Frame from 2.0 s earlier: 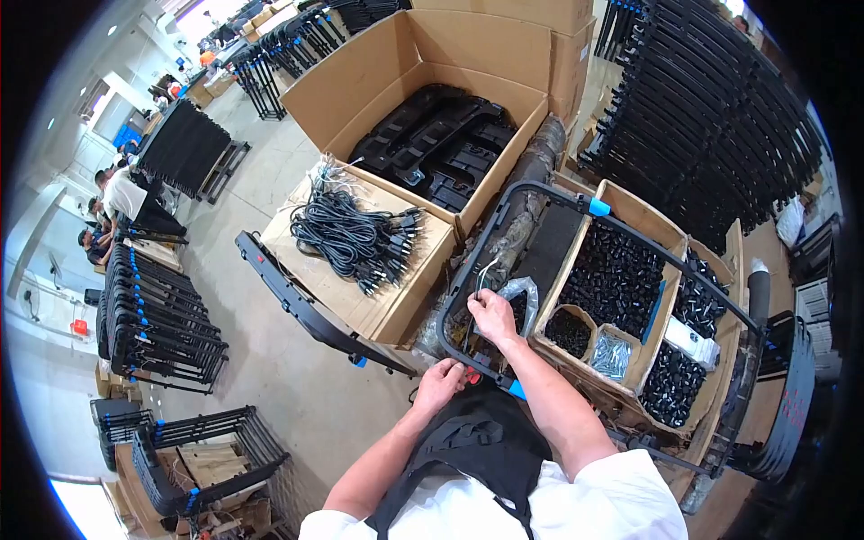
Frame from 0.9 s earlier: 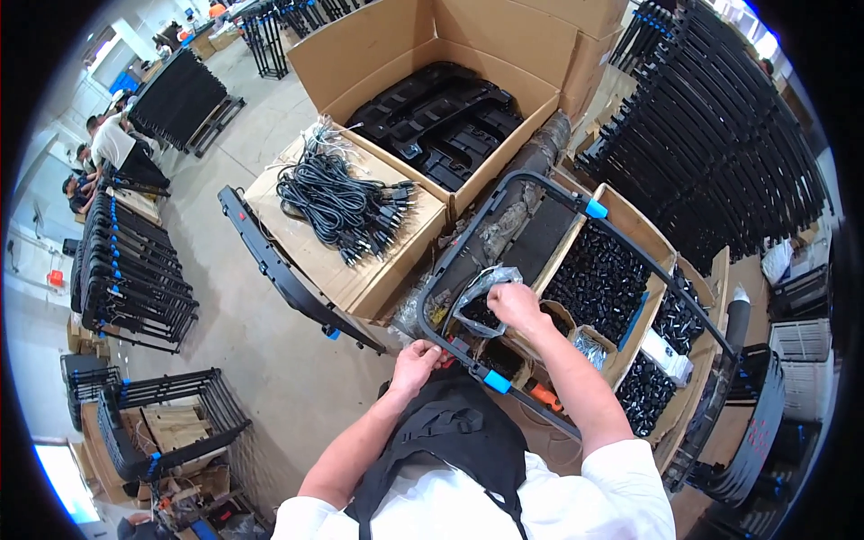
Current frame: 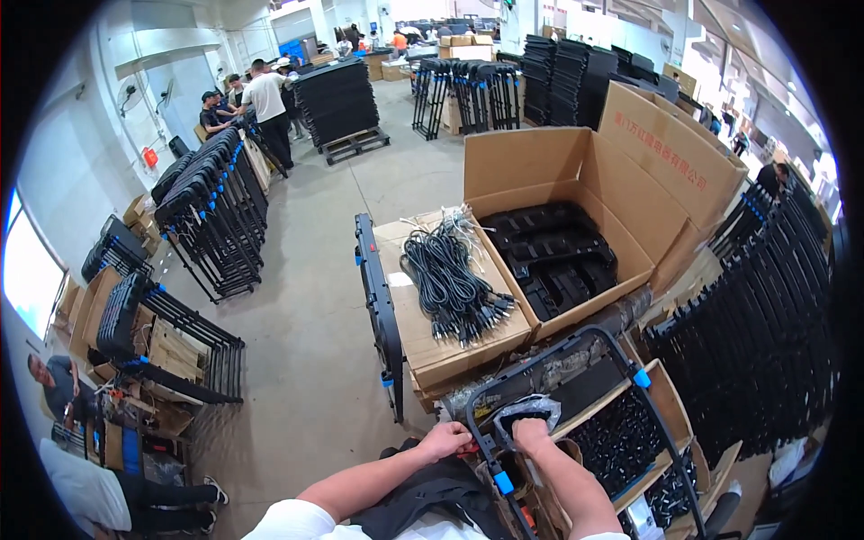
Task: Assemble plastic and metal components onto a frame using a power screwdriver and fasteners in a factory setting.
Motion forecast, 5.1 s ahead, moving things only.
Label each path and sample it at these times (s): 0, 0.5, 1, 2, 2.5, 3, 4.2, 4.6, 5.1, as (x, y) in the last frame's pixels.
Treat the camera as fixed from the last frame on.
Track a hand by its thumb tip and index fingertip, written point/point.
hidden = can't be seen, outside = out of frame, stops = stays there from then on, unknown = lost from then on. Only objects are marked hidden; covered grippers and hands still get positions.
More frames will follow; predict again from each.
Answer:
black power cord: (467, 440) (470, 437) (474, 438) (473, 442) (464, 447) (463, 446) (452, 433) stops
small black cord clip: hidden hidden (518, 410) (471, 452) (469, 452) (468, 449) (466, 438) stops
right hand: (518, 434)/(520, 434) (523, 428)/(528, 424) (515, 419)/(518, 409) (468, 458)/(470, 454) (479, 449)/(477, 444) (477, 446)/(473, 444) (472, 444)/(474, 438) (468, 439)/(470, 432) (465, 437)/(465, 433)

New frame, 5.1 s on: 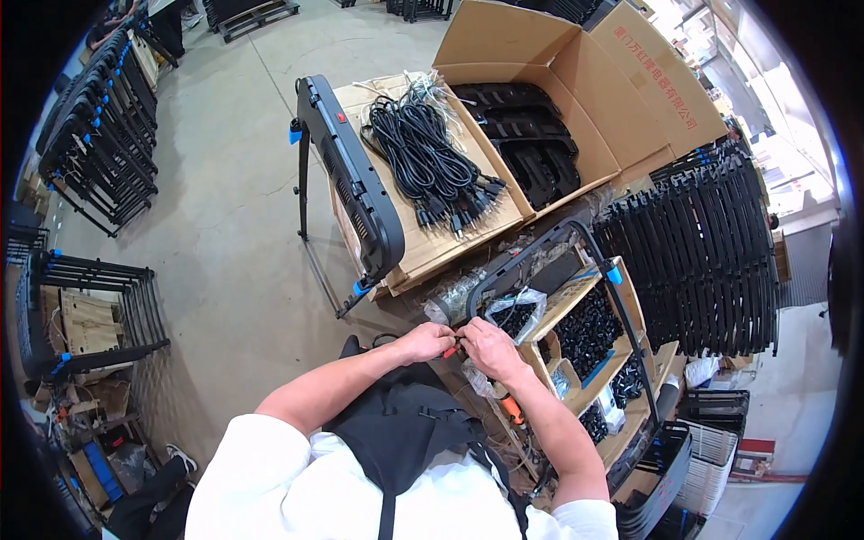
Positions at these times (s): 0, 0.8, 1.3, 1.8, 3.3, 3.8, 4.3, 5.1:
black power cord: (456, 336) (443, 343) (443, 353) (421, 359) (418, 344) stops
red-handled pliers: (450, 351) (450, 343) (448, 360) (447, 372) (449, 363) (459, 362) (451, 365) (449, 369)
left hand: (454, 342)/(454, 345) (451, 346)/(442, 350) (451, 345)/(446, 350) (455, 340)/(453, 348) (496, 322)/(485, 308) (492, 324)/(476, 317) (495, 324)/(478, 317) (493, 328)/(498, 320)
right hand: (466, 342)/(465, 337) (444, 359)/(463, 353) (432, 365)/(429, 376) (436, 385)/(454, 371) (427, 375)/(471, 357) (424, 364)/(467, 353) (422, 370)/(460, 355) (429, 372)/(437, 377)

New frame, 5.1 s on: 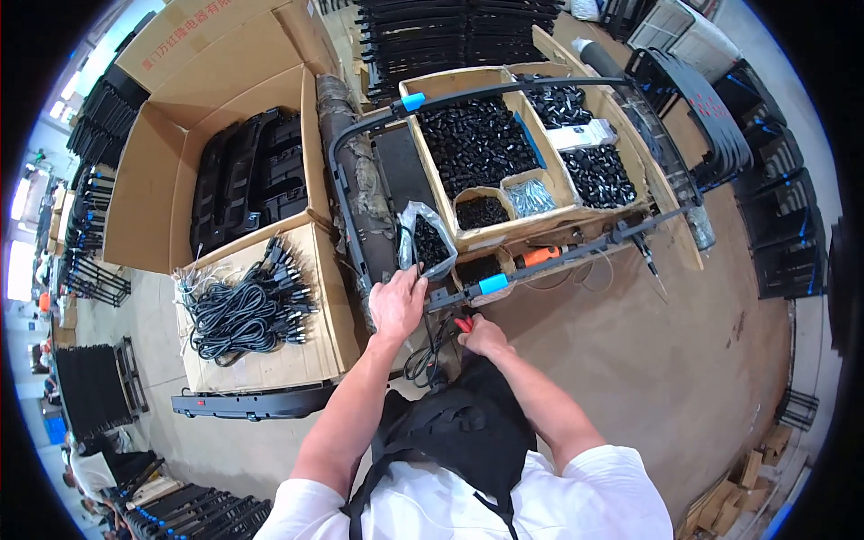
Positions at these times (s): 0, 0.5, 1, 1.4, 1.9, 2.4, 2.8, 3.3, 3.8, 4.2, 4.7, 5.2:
red-handled pliers: (463, 323) (445, 306) stops
black vented plastic cover: (240, 173) (240, 173) (245, 180) (246, 178) (219, 176) (315, 178) (395, 217) (383, 221) (366, 218) (364, 208) stops
left hand: (422, 282)/(417, 272) (412, 272)/(406, 264) (258, 218)/(251, 221) (255, 212)/(252, 213) (121, 139)/(123, 140) (138, 71)/(133, 60) (339, 246)/(325, 242) (377, 292)/(357, 280) (420, 263)/(413, 257) (482, 279)/(486, 267) (461, 295)/(467, 291) (476, 290)/(469, 296)
right hand: (463, 337)/(474, 327) (442, 328)/(442, 330) (497, 331)/(497, 334) (540, 324)/(540, 317) (422, 173)/(412, 125) (379, 208)/(378, 191) (404, 220)/(402, 216) (391, 231)/(393, 225) (541, 212)/(530, 216) (564, 313)/(556, 317) (539, 297)/(533, 304) (516, 266)/(514, 272)

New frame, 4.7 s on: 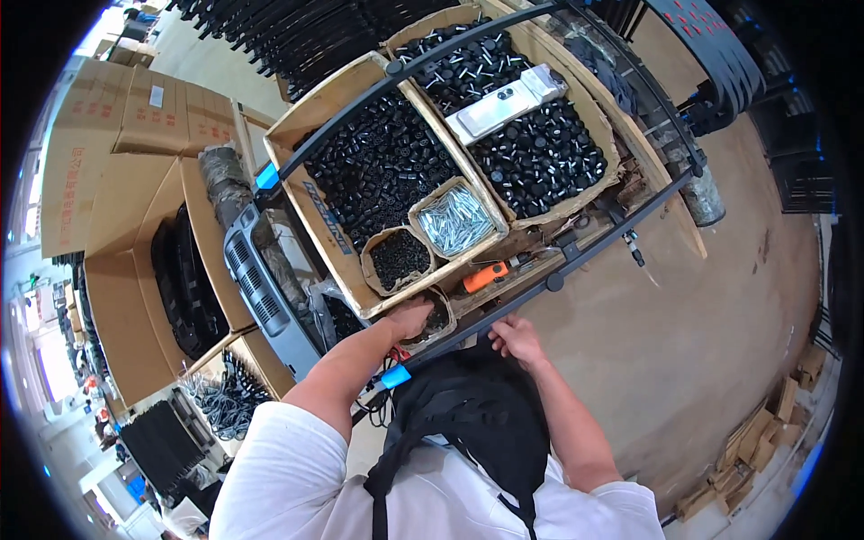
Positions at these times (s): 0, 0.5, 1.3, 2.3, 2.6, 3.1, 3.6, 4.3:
orange power screwdriver: (486, 277) (487, 274) (536, 302) (361, 378) (316, 382) (261, 367) (247, 358) (228, 337)
handful of black screws: hidden hidden (378, 330) (380, 361) (362, 357) (312, 344) (301, 342) (321, 324)
left hand: (419, 321)/(426, 313) (429, 321)/(426, 322) (376, 308)/(384, 316) (357, 351)/(367, 341) (335, 343)/(349, 336) (290, 334)/(295, 327) (278, 330)/(285, 323) (304, 316)/(308, 306)
right hand: (493, 323)/(490, 327) (473, 277)/(474, 280) (528, 290)/(522, 283) (375, 366)/(341, 331) (335, 371)/(302, 333) (282, 367)/(251, 334) (262, 363)/(238, 327) (243, 342)/(225, 316)

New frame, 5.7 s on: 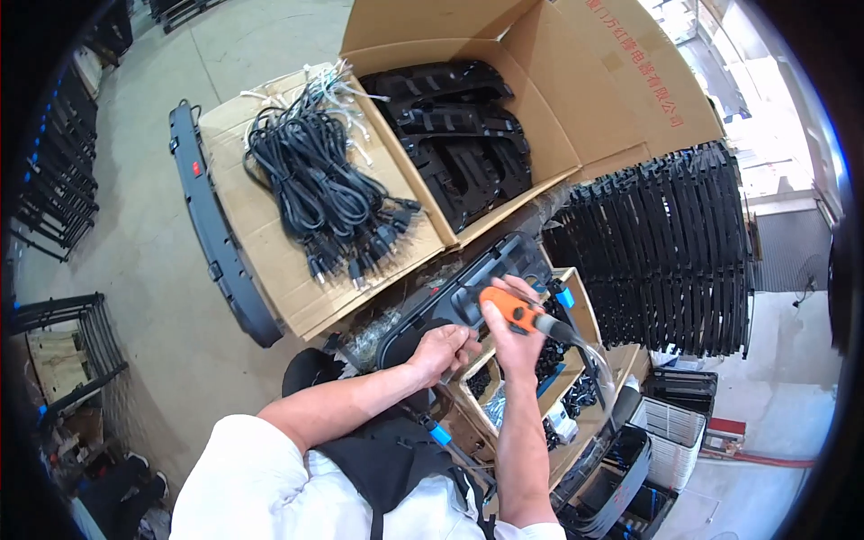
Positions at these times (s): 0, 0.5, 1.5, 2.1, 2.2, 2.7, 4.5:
orange power screwdriver: (512, 310) (514, 430) (486, 471) (461, 455) (456, 452) (448, 444) (452, 438)
handful of black screws: (456, 355) (440, 391) hidden hidden hidden (392, 399) (388, 403)
left hand: (463, 328)/(473, 336) (446, 368)/(455, 377) (437, 382)/(440, 382) (423, 384)/(429, 377) (420, 391)/(426, 382) (404, 383)/(414, 387) (396, 382)/(406, 393)
right hand: (486, 308)/(507, 282) (495, 429)/(521, 405) (466, 469)/(492, 448) (438, 451)/(462, 431) (433, 449)/(454, 429) (428, 442)/(442, 423) (428, 439)/(451, 412)

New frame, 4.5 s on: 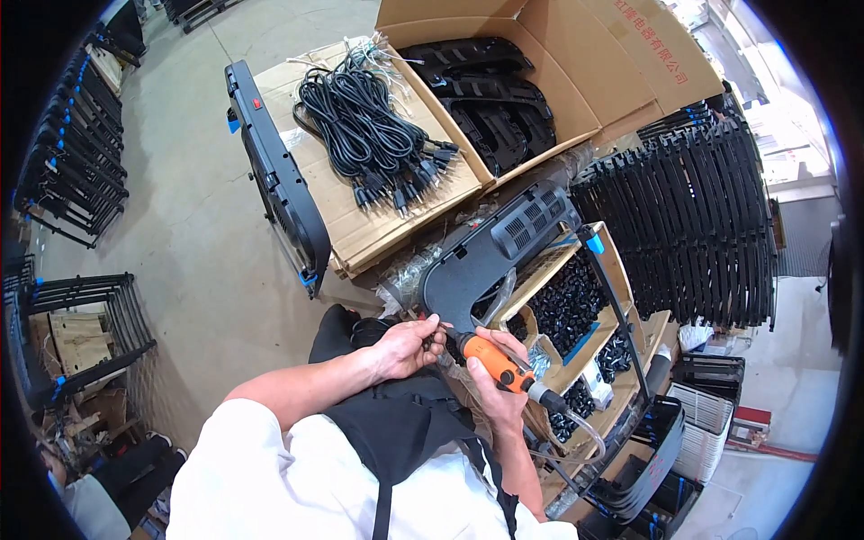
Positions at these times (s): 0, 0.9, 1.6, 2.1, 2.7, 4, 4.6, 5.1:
orange power screwdriver: (495, 363) (472, 350) (502, 339) (512, 317) (502, 287) (483, 274) (588, 323) (642, 262)
handful of black screws: (428, 342) (406, 342) (432, 315) (438, 307) (440, 321) (433, 317) (510, 298) (548, 306)
left hand: (436, 319)/(446, 330) (415, 318)/(421, 327) (441, 288)/(450, 300) (444, 284)/(455, 291) (451, 293)/(460, 305) (442, 288)/(451, 300) (519, 270)/(527, 281) (556, 288)/(563, 294)
right hand: (471, 365)/(494, 334) (447, 346)/(460, 325) (475, 336)/(506, 306) (485, 318)/(508, 289) (477, 287)/(498, 260) (462, 277)/(477, 252) (566, 317)/(589, 296) (627, 256)/(640, 242)

